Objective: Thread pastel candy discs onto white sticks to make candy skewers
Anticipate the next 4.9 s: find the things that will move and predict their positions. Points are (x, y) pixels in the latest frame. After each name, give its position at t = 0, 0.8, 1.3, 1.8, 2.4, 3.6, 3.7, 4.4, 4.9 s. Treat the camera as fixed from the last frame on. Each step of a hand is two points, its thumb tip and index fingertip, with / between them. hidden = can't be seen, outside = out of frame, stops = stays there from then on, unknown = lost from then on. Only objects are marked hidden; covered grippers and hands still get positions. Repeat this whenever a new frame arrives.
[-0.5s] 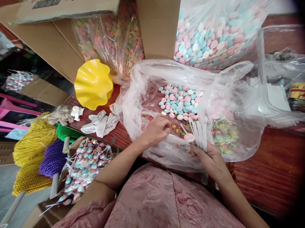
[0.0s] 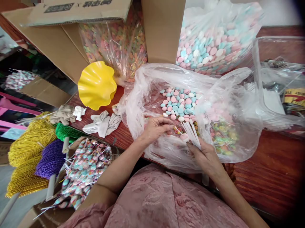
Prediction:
bundle of white sticks: (193, 135) (192, 138) (194, 136) (191, 135) (187, 135) (196, 141) (195, 140) (193, 139) (190, 140)
white skewer stick: (182, 134) (181, 135) (183, 135) (180, 134) (177, 134) (186, 140) (186, 140) (183, 138) (181, 140)
pale pink-white candy disc: (185, 137) (184, 138) (185, 137) (183, 136) (180, 136) (190, 144) (190, 143) (186, 140) (184, 142)
left hand: (176, 127)/(175, 125) (178, 130)/(177, 125) (177, 127)/(175, 118) (173, 125)/(170, 117) (171, 128)/(170, 124) (163, 132)/(166, 131) (166, 134)/(168, 134) (167, 135)/(168, 137) (169, 136)/(169, 138)
right hand: (188, 143)/(187, 148) (187, 145)/(182, 145) (189, 144)/(185, 143) (186, 143)/(186, 148) (184, 142)/(183, 147) (193, 150)/(187, 145) (192, 149)/(186, 144) (188, 146)/(182, 141) (187, 147)/(181, 142)

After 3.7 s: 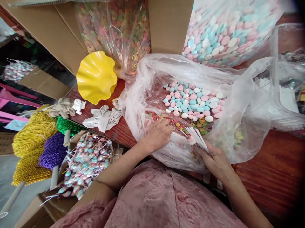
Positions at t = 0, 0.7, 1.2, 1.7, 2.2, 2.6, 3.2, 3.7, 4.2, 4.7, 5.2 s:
bundle of white sticks: (198, 138) (195, 137) (193, 138) (191, 139) (193, 140) (210, 127) (198, 133) (197, 133) (183, 123) (182, 125) (181, 128)
white skewer stick: (188, 137) (186, 135) (183, 138) (182, 138) (180, 136) (197, 127) (188, 132) (186, 132) (171, 123) (172, 125) (172, 126)
pale pink-white candy disc: (192, 141) (188, 138) (186, 140) (185, 141) (185, 142) (199, 130) (191, 136) (190, 136) (176, 128) stops
red gummy ring: hidden hidden hidden (174, 131) (179, 136) (197, 126) (188, 133) (187, 132) (172, 124) (173, 125) (172, 126)
left hand: (168, 131)/(170, 131) (168, 132)/(170, 134) (171, 133)/(171, 135) (176, 131)/(176, 132) (189, 140)/(184, 139) (180, 117)/(177, 118) (170, 106)/(171, 110) (170, 112)/(173, 112) (161, 110)/(161, 107) (166, 116)/(164, 110) (166, 118)/(163, 111)
right hand: (195, 147)/(188, 142) (191, 144)/(184, 138) (190, 145)/(183, 140) (188, 145)/(183, 144) (188, 145)/(181, 144) (196, 135)/(192, 137) (194, 141)/(187, 138) (192, 140)/(187, 139) (178, 132)/(179, 137) (178, 133)/(175, 136) (178, 135)/(174, 137)

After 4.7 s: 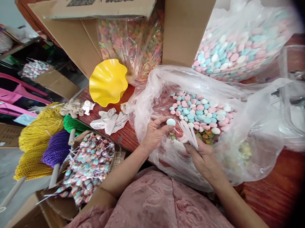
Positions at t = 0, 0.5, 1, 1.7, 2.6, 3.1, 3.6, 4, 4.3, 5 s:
bundle of white sticks: (190, 135) (188, 137) (187, 135) (190, 132) (234, 145) (205, 149) (238, 147) (226, 153) (221, 152) (224, 153)
white skewer stick: (179, 134) (178, 134) (180, 138) (182, 138) (217, 150) (200, 156) (219, 152) (213, 156) (209, 156) (211, 158)
pale pink-white candy disc: (183, 139) (182, 139) (180, 137) (182, 136) (216, 146) (199, 153) (218, 147) (211, 153) (208, 153) (210, 154)
blue and white candy disc: (171, 122) (170, 123) (174, 125) (179, 129) (214, 136) (192, 145) (215, 137) (206, 144) (203, 143) (205, 144)
red gummy ring: (180, 134) (179, 135) (177, 132) hidden (215, 141) (196, 149) (217, 143) (210, 149) (206, 149) (208, 150)
yellow gummy ring: hidden hidden hidden hidden hidden (186, 138) (213, 133) (204, 139) (200, 140) (203, 141)
left hand: (175, 126)/(172, 118) (174, 127)/(171, 119) (175, 129)/(178, 123) (180, 133)/(183, 129) (185, 140)/(189, 143) (190, 140)/(189, 139) (187, 132)/(189, 132) (180, 136)/(181, 139) (179, 134)/(181, 136) (175, 131)/(178, 134)
right hand: (185, 143)/(181, 146) (185, 145)/(180, 146) (183, 142)/(181, 147) (182, 139)/(185, 149) (215, 151)/(216, 161) (202, 158)/(198, 158) (216, 153)/(215, 159) (213, 158)/(211, 165) (210, 158)/(205, 159) (212, 159)/(210, 165)

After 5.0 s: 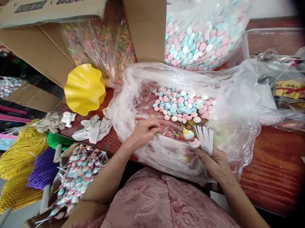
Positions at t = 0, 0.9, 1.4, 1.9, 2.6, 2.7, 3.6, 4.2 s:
bundle of white sticks: (205, 140) (210, 140) (214, 144) (213, 142) (192, 144) (192, 143) (190, 143) (190, 139)
white skewer stick: (195, 146) (199, 147) (201, 150) (200, 148) (187, 150) (187, 150) (181, 149) (180, 141)
pale pink-white candy disc: (194, 143) (198, 144) (200, 146) (199, 144) (186, 148) (186, 148) (181, 146) (177, 138)
blue and white candy disc: (189, 135) (193, 135) (195, 137) (194, 134) (179, 141) (180, 141) (176, 141) (174, 132)
red gummy ring: (192, 140) (196, 140) (198, 142) (197, 140) (183, 145) (184, 145) hidden hidden
yellow gummy ring: (186, 132) (190, 131) (193, 133) (192, 131) (176, 138) (177, 138) hidden hidden
left hand: (158, 128)/(161, 130) (175, 138)/(176, 138) (175, 135)/(175, 138) (173, 135)/(176, 136) (177, 140)/(172, 139) (177, 140)/(173, 141) (175, 138)/(174, 135) (171, 125)/(172, 126)
right hand: (195, 148)/(195, 154) (197, 149)/(197, 153) (200, 152)/(201, 160) (199, 149)/(199, 153) (188, 152)/(183, 152) (188, 152)/(183, 152) (183, 150)/(184, 158) (183, 146)/(183, 152)

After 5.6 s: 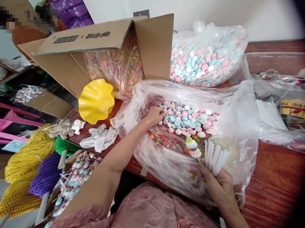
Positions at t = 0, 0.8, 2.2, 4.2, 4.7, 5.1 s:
bundle of white sticks: (215, 158) (210, 157) (200, 157) (242, 163) (198, 153) (203, 166)
white skewer stick: (199, 160) (196, 158) (188, 158) (303, 210) stops
pale pink-white candy disc: (195, 153) (193, 152) (186, 151) (291, 187) stops
blue and white candy disc: (192, 144) (188, 144) (180, 143) (286, 175) stops
pink candy disc: hidden hidden (173, 135) (280, 162) stops
yellow gummy ring: (189, 141) (186, 140) (177, 140) (282, 169) stops
left hand: (164, 114)/(165, 116) (164, 119)/(168, 115) (173, 142)/(174, 137) (158, 124)/(158, 129) (166, 124)/(165, 126) (166, 126)/(165, 129)
right hand: (198, 164)/(196, 161) (195, 163)/(193, 161) (187, 165)/(183, 161) (196, 168)/(191, 158) (189, 158)/(184, 152) (188, 164)/(187, 161)

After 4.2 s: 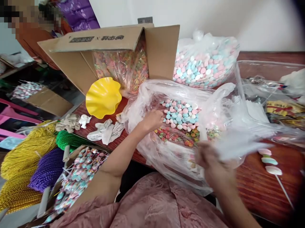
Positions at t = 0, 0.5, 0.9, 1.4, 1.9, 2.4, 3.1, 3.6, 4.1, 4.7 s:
bundle of white sticks: (234, 146) (198, 144) (202, 154) (206, 156) (215, 151) (206, 145) (195, 144) (203, 142) (198, 137) (229, 153)
pink candy disc: hidden hidden hidden hidden hidden (171, 126) (171, 127) (174, 130) (183, 134) (211, 145)
white skewer stick: hidden hidden hidden hidden hidden (187, 138) (180, 141) (182, 138) (184, 140) (210, 151)
left hand: (162, 119)/(162, 124) (168, 120)/(167, 122) (168, 121)/(167, 124) (168, 112)/(167, 112) (167, 115)/(167, 114) (175, 129)/(173, 123) (176, 131)/(171, 124) (177, 133)/(175, 130) (186, 138)/(186, 134) (166, 132)/(170, 136)
right hand: (197, 153)/(192, 146) (190, 148)/(185, 144) (189, 153)/(188, 151) (188, 156)/(189, 152) (195, 151)/(196, 152) (190, 148)/(190, 150) (185, 149)/(183, 150) (186, 145)/(185, 146) (182, 140)/(182, 146) (207, 152)/(208, 155)

